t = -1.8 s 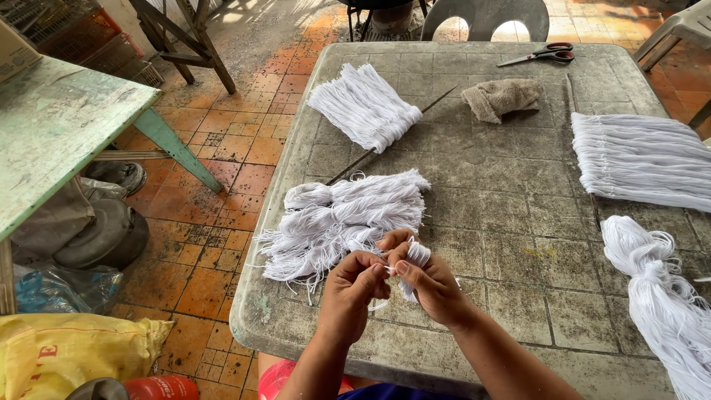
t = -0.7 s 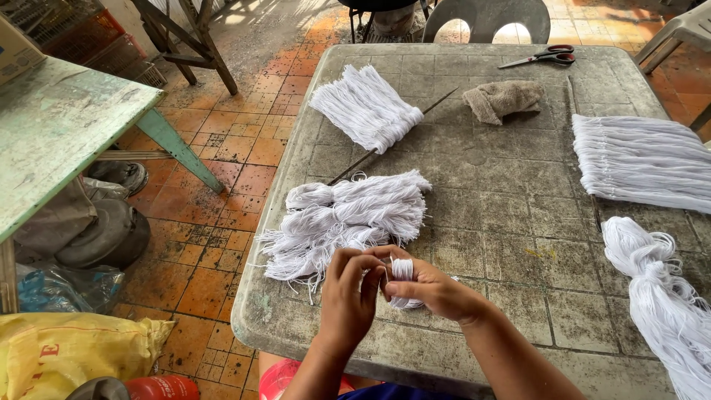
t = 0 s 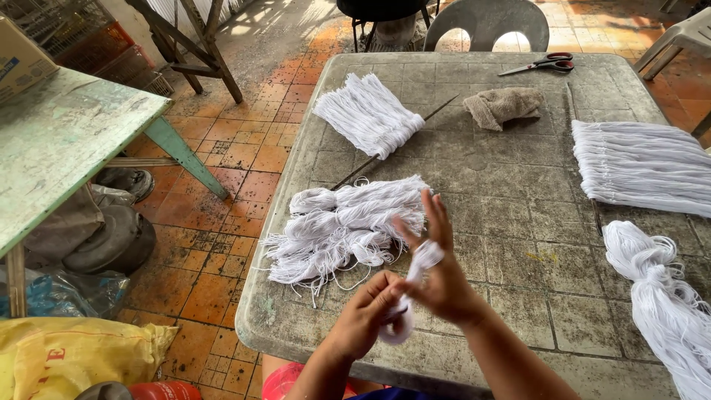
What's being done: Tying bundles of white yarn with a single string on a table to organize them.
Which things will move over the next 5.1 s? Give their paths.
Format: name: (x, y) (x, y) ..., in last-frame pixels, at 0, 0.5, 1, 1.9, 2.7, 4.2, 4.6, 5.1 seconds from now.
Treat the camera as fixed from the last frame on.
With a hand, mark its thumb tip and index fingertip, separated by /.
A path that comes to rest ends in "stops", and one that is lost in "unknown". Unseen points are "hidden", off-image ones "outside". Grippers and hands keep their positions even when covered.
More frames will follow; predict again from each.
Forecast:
small looped bundle of white yarn: (413, 278) (499, 223) (406, 283) (418, 278) (462, 265) (461, 261) (406, 278) (414, 265)
single white string: hidden hidden hidden (356, 290) (383, 283) (358, 250) (369, 279) (381, 271)
left hand: (397, 288)/(401, 297) (348, 273)/(349, 269) (405, 289)/(406, 294) (353, 286)/(348, 284) (303, 300)/(302, 306) (268, 289)/(268, 287) (382, 286)/(375, 252) (387, 274)/(385, 275)
right hand: (394, 280)/(395, 219) (474, 227)/(476, 189) (382, 318)/(368, 249) (364, 296)/(359, 293) (455, 245)/(454, 259) (449, 232)/(446, 235) (374, 289)/(370, 281) (387, 261)/(388, 270)

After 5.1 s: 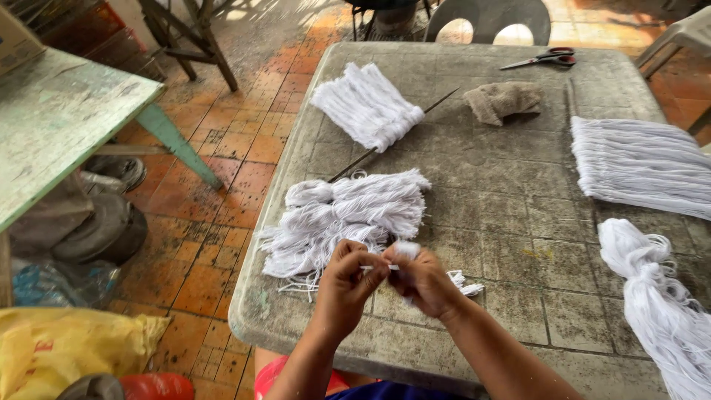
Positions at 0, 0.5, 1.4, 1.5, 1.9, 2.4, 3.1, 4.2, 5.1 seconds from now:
small looped bundle of white yarn: (413, 261) (420, 261) (418, 266) (409, 277) (498, 257) (414, 254) (433, 249) (430, 271) (455, 264)
single white string: (380, 267) (380, 253) (393, 263) (385, 267) (447, 242) hidden hidden hidden hidden
single white string: hidden hidden hidden hidden hidden (373, 247) (394, 236) (387, 266) (368, 274)
left hand: (387, 269)/(384, 271) (375, 256)/(373, 251) (385, 270)/(384, 267) (384, 267)/(383, 269) (361, 247)/(357, 247) (377, 247)/(375, 248) (383, 260)/(376, 237) (355, 279)/(364, 274) (414, 294)/(408, 284)
right hand: (386, 256)/(387, 266) (386, 261)/(388, 258) (419, 247)/(415, 260) (398, 283)/(400, 288) (583, 210)/(612, 182) (373, 261)/(367, 246) (421, 224)/(419, 226) (418, 259)/(417, 264) (445, 227)/(447, 238)

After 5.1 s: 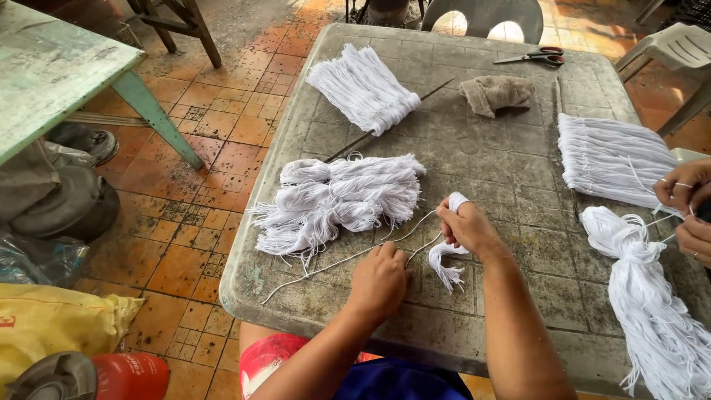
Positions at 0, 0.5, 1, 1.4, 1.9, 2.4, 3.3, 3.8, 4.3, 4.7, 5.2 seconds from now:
small looped bundle of white yarn: (447, 247) (448, 242) (445, 247) (456, 237) (439, 230) (442, 225) (431, 232) (426, 234) (496, 234) (475, 206) (423, 231)
single white string: (361, 254) (388, 267) (372, 251) (381, 238) (398, 228) (401, 229) (397, 228) (407, 228) (449, 209) hidden hidden
left hand: (405, 275)/(400, 265) (344, 305)/(339, 305) (314, 276)/(303, 285) (300, 279)/(292, 279) (398, 240)/(394, 213) (396, 235)/(393, 237) (392, 235)/(390, 233) (398, 237)/(398, 231) (348, 209)/(346, 210) (363, 193)/(357, 202) (376, 203)/(375, 212)
right hand: (438, 210)/(439, 222) (445, 200)/(445, 202) (430, 208)/(431, 207) (469, 210)/(470, 192) (400, 241)/(405, 226) (422, 218)/(415, 219) (408, 224)/(409, 224) (432, 215)/(424, 226) (561, 193)/(587, 165) (446, 202)/(464, 161) (372, 216)/(367, 208)

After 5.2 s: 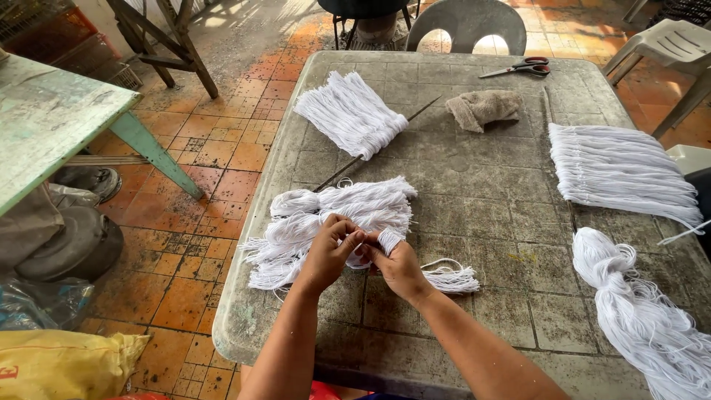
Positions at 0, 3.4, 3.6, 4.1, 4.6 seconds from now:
small looped bundle of white yarn: (413, 258) (431, 251) (422, 254) (460, 264) (425, 248)
left hand: (362, 232)/(362, 241) (370, 270)/(374, 269) (352, 261)/(350, 228) (325, 250)/(339, 251) (377, 267)/(375, 273)
right hand: (360, 245)/(355, 237) (403, 265)/(401, 265) (395, 270)/(393, 264) (454, 225)/(428, 230) (392, 274)/(391, 208)

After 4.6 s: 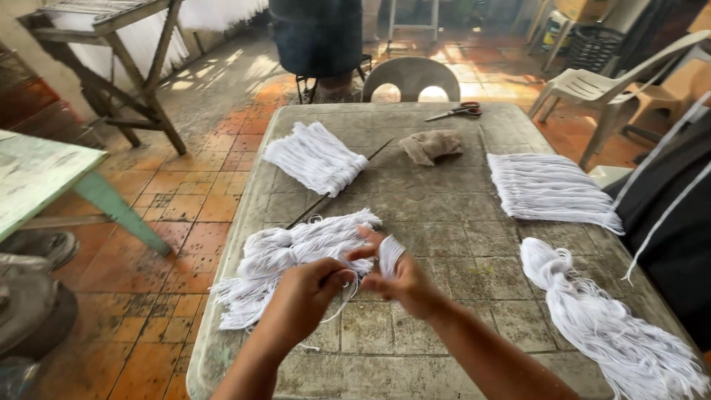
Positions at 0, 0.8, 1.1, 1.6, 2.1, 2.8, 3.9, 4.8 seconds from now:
small looped bundle of white yarn: (390, 257) (431, 306) (430, 305) (430, 306) (361, 325) (421, 296) (409, 310) (428, 306)
single white string: (348, 294) (364, 300) (363, 298) (365, 299) (360, 303) (350, 309) (363, 300) (373, 300)
left hand: (350, 277)/(349, 284) (263, 339)/(260, 350) (297, 335)/(293, 329) (320, 342)/(313, 344) (312, 328)/(309, 327) (262, 331)/(264, 337) (356, 330)/(354, 335) (341, 336)/(333, 339)
right hand: (363, 279)/(359, 227) (420, 261)/(419, 266) (421, 261)/(421, 265) (415, 264)/(415, 266) (350, 353)/(338, 351) (420, 251)/(412, 246) (404, 282)/(398, 278) (427, 269)/(422, 266)

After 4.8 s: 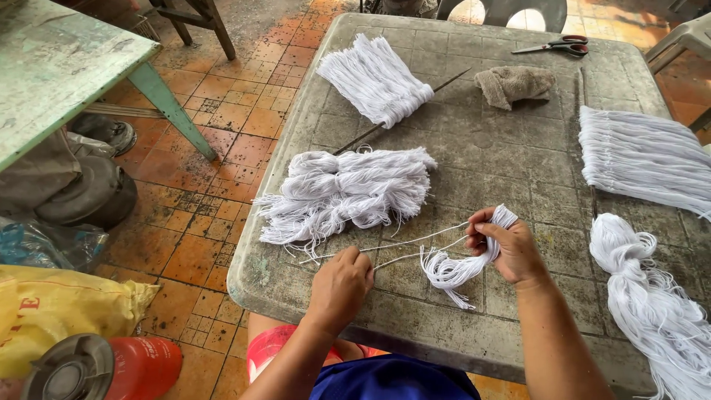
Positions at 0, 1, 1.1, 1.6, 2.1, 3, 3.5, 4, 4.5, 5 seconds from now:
small looped bundle of white yarn: (470, 262) (474, 261) (486, 254) (440, 232) (436, 241) (419, 241) (402, 268) (382, 300) (415, 232) (411, 237)
single white string: (411, 244) (409, 234) (411, 232) (387, 235) (393, 235) (390, 232) (359, 224) (349, 225) (384, 224) (394, 227)
left hand: (372, 272)/(363, 273) (330, 256)/(323, 257) (326, 259)/(320, 256) (363, 239)/(367, 212) (392, 239)/(393, 236) (384, 237)/(381, 231) (357, 223)/(355, 227) (345, 221)/(347, 223) (378, 228)/(377, 232) (382, 232)/(382, 233)
right hand: (478, 225)/(473, 220) (496, 221)/(495, 210) (501, 217)/(502, 204) (399, 237)/(399, 220) (398, 238)/(406, 212) (397, 233)/(394, 237) unknown

